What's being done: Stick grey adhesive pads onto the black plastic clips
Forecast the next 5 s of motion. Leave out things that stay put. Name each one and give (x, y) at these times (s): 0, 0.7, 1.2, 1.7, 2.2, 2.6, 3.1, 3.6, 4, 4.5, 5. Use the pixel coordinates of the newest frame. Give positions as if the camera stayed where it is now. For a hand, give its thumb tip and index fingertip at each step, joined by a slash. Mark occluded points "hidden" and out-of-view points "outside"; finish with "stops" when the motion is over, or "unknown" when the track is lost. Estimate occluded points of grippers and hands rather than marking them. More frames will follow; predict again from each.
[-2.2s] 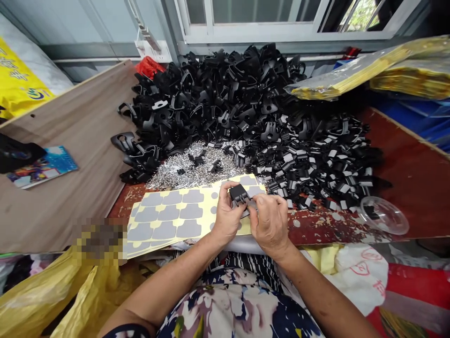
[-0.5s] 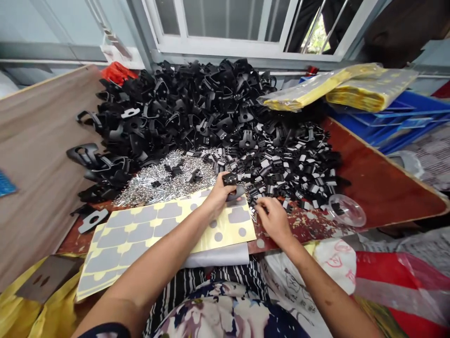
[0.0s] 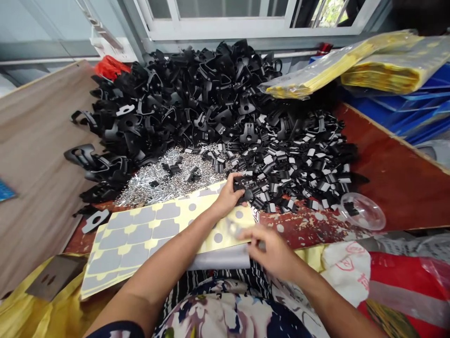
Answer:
black plastic clip: (242, 187) (228, 205) (226, 208) (214, 207) (179, 228) hidden hidden hidden hidden hidden hidden
black plastic clip: hidden hidden hidden hidden hidden hidden (92, 181) (149, 191) (138, 212) (159, 238) (187, 211)
grey adhesive pad with hole: (241, 231) (232, 218) (227, 221) (218, 219) (188, 242) hidden hidden hidden hidden hidden hidden
left hand: (247, 192)/(242, 177) (220, 193)/(232, 192) (225, 206)/(230, 193) (228, 210)/(216, 196) (193, 237)/(180, 210) unknown
right hand: (249, 237)/(240, 235) (246, 213)/(246, 208) (242, 214)/(240, 211) (230, 216)/(216, 203) (193, 228)/(185, 220) (73, 273)/(57, 273) (114, 186)/(110, 192) (174, 172)/(174, 172) (127, 213)/(120, 207) (177, 253)/(167, 253) (167, 286)/(155, 292)

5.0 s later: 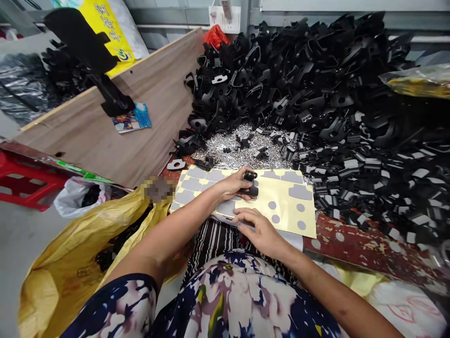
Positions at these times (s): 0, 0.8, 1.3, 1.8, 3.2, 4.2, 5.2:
black plastic clip: (250, 184) (257, 189) (257, 189) (248, 185) (67, 229) hidden hidden
black plastic clip: (204, 163) (204, 163) (204, 163) (204, 163) (204, 163) (223, 182) (248, 182)
grey adhesive pad: (229, 214) (258, 201) (257, 200) (255, 194) hidden hidden hidden
left hand: (256, 187)/(254, 175) (252, 177)/(260, 178) (259, 189)/(259, 179) (257, 188)/(244, 177) (87, 215)/(80, 200) (220, 180)/(217, 165) (241, 166)/(248, 167)
right hand: (238, 233)/(231, 232) (271, 197)/(274, 195) (270, 197)/(271, 195) (263, 193)/(270, 175) (270, 203)/(266, 203) (241, 189)/(232, 184) (260, 186)/(262, 183)

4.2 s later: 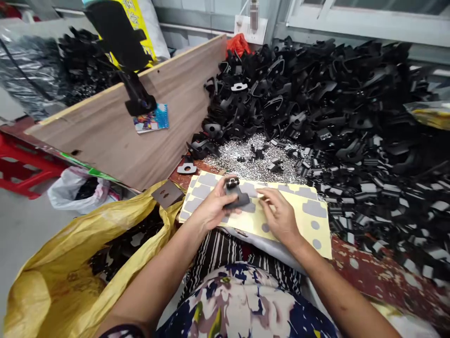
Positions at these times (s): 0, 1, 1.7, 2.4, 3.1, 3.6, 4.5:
black plastic clip: (235, 192) (263, 194) (263, 196) (133, 244) hidden hidden hidden
black plastic clip: hidden hidden hidden hidden (239, 181) (234, 182) (260, 195)
grey adhesive pad: hidden hidden hidden hidden hidden (250, 190) (263, 206)
left hand: (241, 194)/(235, 175) (264, 181)/(269, 181) (275, 202)/(266, 184) (130, 245)/(127, 219) (238, 188)/(226, 171) (239, 181)/(233, 171) (256, 183)/(263, 181)
right hand: (260, 204)/(251, 198) (280, 203)/(282, 200) (276, 205)/(276, 199) (227, 182)/(220, 179) (248, 180)/(247, 167) (260, 200)/(254, 195) (275, 199)/(279, 193)

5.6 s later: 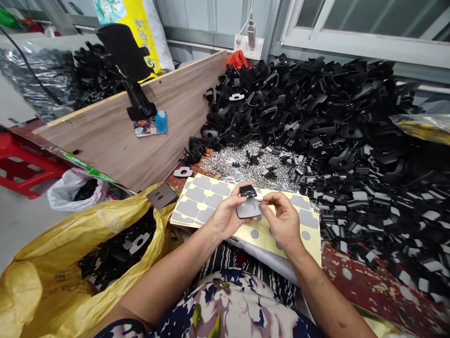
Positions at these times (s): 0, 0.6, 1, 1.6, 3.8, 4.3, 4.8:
black plastic clip: (248, 198) (239, 199) (234, 200) (257, 202) hidden hidden hidden
grey adhesive pad: (248, 209) (247, 215) (245, 210) (257, 214) hidden hidden hidden
left hand: (247, 199)/(250, 184) (253, 200)/(240, 190) (247, 197)/(233, 188) (254, 211)/(255, 194) unknown
right hand: (262, 203)/(264, 200) (258, 209)/(252, 200) (245, 215)/(262, 185) (270, 209)/(265, 201) (259, 232)/(266, 245) (335, 207)/(280, 196) (309, 218)/(282, 206)

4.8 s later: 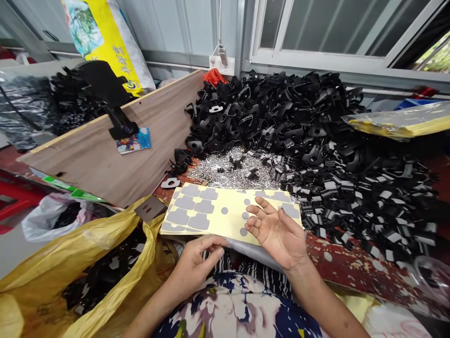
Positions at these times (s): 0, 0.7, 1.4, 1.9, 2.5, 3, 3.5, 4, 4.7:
black plastic clip: hidden (179, 159) (179, 159) (179, 159) (179, 159) (180, 157) (209, 183) (255, 224) (237, 199)
yellow sheet of grey pads: (229, 214) (229, 214) (229, 214) (229, 214) (231, 218) (247, 213) (250, 215) (246, 217) (246, 217)
left hand: (223, 247)/(228, 247) (238, 231)/(233, 232) (229, 228)/(234, 230) (232, 233)/(230, 232) (208, 205)/(212, 206) (180, 177)/(185, 169) unknown
right hand: (276, 207)/(256, 200) (267, 256)/(249, 218) (223, 282)/(218, 242) (249, 268)/(240, 230) (234, 240)/(228, 230) (257, 236)/(253, 216) (263, 225)/(261, 210) (247, 221)/(248, 210) (232, 241)/(226, 240)

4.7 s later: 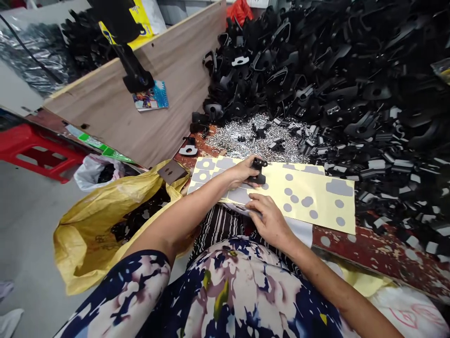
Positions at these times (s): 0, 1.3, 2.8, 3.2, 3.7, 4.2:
black plastic clip: (257, 171) (265, 183) (263, 186) (274, 184) (227, 172) hidden
grey adhesive pad with hole: (239, 196) (265, 196) (269, 200) (273, 198) hidden hidden
left hand: (261, 175)/(262, 161) (271, 191)/(269, 174) (277, 195)/(267, 175) (277, 192)/(276, 184) (234, 169)/(229, 160) (137, 203)/(137, 188)
right hand: (251, 210)/(245, 209) (277, 195)/(278, 191) (279, 192)/(273, 185) (286, 189)/(287, 184) (289, 196)/(284, 197) (272, 175)/(264, 167)

